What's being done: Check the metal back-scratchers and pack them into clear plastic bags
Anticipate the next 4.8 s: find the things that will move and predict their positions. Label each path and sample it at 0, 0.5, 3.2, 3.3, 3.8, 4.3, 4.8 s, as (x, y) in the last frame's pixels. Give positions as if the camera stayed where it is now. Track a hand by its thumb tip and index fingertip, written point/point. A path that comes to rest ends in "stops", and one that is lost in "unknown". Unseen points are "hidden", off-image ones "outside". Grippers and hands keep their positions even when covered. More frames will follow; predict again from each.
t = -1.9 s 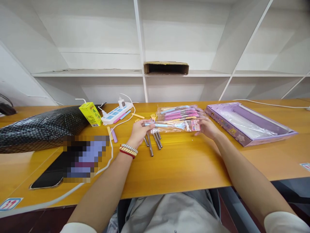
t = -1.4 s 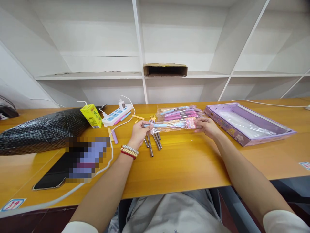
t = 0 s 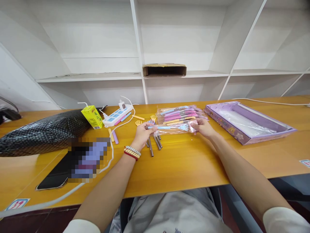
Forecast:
blue back-scratcher in clear bag: (171, 128) (173, 128) (177, 132) (175, 125) (179, 127) (179, 110) (175, 110)
left hand: (159, 128)/(154, 127) (159, 129)/(154, 128) (167, 142)/(165, 145) (166, 137)/(164, 140) (167, 137)/(166, 140) (168, 111)/(165, 108) (164, 117)/(163, 115)
right hand: (190, 125)/(191, 126) (190, 123)/(191, 125) (193, 117)/(194, 118) (197, 114)/(198, 113) (197, 113)/(196, 112) (193, 105)/(197, 103) (194, 115)/(195, 113)

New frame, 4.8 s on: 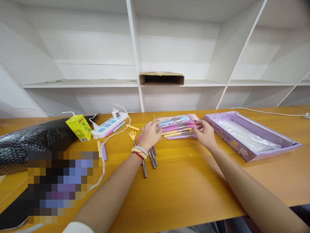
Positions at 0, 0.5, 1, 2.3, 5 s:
left hand: (161, 129)/(160, 126) (156, 150)/(156, 147) (158, 153)/(157, 151) (161, 159)/(162, 156) (148, 143)/(146, 146)
right hand: (193, 127)/(195, 124) (186, 141)/(185, 143) (182, 145)/(181, 147) (183, 144)/(182, 146) (253, 104)/(254, 107)

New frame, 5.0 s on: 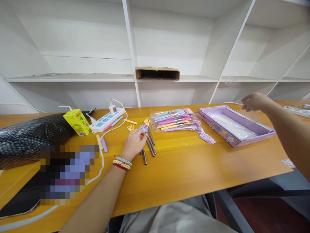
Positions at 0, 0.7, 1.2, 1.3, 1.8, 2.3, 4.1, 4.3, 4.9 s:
metal back-scratcher with yellow claw: (150, 130) (150, 130) (150, 130) (150, 130) (150, 130) (150, 130) (177, 132) (177, 133) (189, 125)
yellow handle grip: (131, 122) (131, 122) (131, 122) (131, 122) (131, 122) (131, 122) hidden (135, 118) (159, 135)
empty clear plastic bag: (233, 89) (163, 142) (171, 114) (169, 121) (170, 129) hidden hidden hidden (168, 129)
left hand: (147, 134)/(145, 137) (153, 133)/(153, 134) (152, 138)/(150, 132) (155, 143)/(154, 137) (154, 145)/(152, 140) (155, 137)/(148, 140) unknown
right hand: (239, 97)/(240, 100) (165, 150)/(164, 145) (179, 127)/(179, 127) (179, 130)/(180, 126) (178, 129)/(180, 124) (167, 143)/(168, 137) (170, 135)/(176, 143) (170, 134)/(176, 143) (180, 124)/(177, 129)

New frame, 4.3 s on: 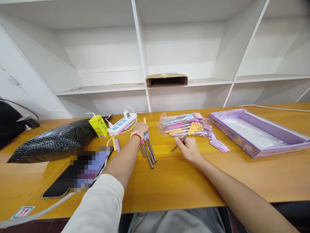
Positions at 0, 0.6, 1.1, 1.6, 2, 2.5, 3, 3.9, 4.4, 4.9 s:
metal back-scratcher with yellow claw: (185, 137) (198, 130) (203, 130) (204, 130) (201, 131) (200, 129) (202, 131) (195, 133) (194, 138) (192, 141)
yellow handle grip: (145, 122) (166, 139) (165, 139) (166, 138) (165, 138) (165, 141) (173, 144) (175, 144) (178, 147) (178, 147)
left hand: (149, 124)/(146, 127) (159, 140)/(162, 140) (158, 140)/(160, 140) (160, 141)/(162, 141) (164, 140)/(164, 143) (165, 142)/(165, 144) (174, 146)/(171, 151) (178, 146)/(177, 150) (180, 149)/(179, 153) (178, 151)/(178, 148)
right hand: (177, 139)/(182, 147) (187, 128)/(184, 133) (191, 127)/(188, 131) (191, 127)/(189, 131) (191, 127)/(190, 131) (188, 129)/(187, 132) (206, 121)/(197, 128) (198, 121)/(199, 132) (203, 123)/(205, 132) (197, 127)/(198, 136)

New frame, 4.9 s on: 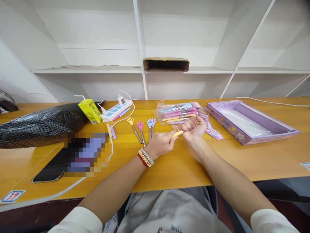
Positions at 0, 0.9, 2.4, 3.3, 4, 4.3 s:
metal back-scratcher with yellow claw: (190, 129) (193, 129) (176, 130) (175, 133) stops
yellow handle grip: (176, 135) (180, 135) (161, 130) (162, 132) stops
left hand: (176, 138)/(175, 136) (179, 139)/(178, 133) (162, 132)/(162, 132) (165, 134)/(163, 133) stops
right hand: (196, 115)/(196, 124) (197, 116)/(202, 123) (173, 132)/(171, 133) (173, 133)/(173, 135) (173, 130)/(172, 129) (173, 129)/(172, 130)

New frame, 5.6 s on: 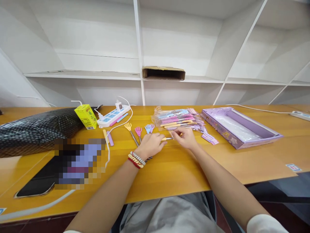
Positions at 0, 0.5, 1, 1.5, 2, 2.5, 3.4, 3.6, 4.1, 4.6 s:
metal back-scratcher with yellow claw: (173, 138) (174, 138) (171, 133) (171, 135) (172, 135) (173, 135) (168, 134) (170, 136) (169, 135) (172, 137)
empty clear plastic bag: hidden hidden hidden hidden hidden hidden hidden hidden (241, 127) (231, 114)
left hand: (167, 142)/(164, 140) (166, 142)/(164, 141) (163, 137)/(159, 138) (164, 138)/(161, 136) (164, 139)/(162, 139) (163, 137)/(161, 136) (161, 136)/(162, 134) (162, 137)/(164, 135) (162, 137)/(163, 135) (164, 139)/(166, 138)
right hand: (173, 133)/(173, 137) (173, 133)/(173, 137) (171, 134)/(173, 134) (171, 135)/(173, 135) (172, 134)/(172, 133) (173, 134)/(174, 133) (209, 135)/(210, 130) (219, 131)/(218, 130) (232, 129)/(233, 127) (227, 119)/(226, 120)

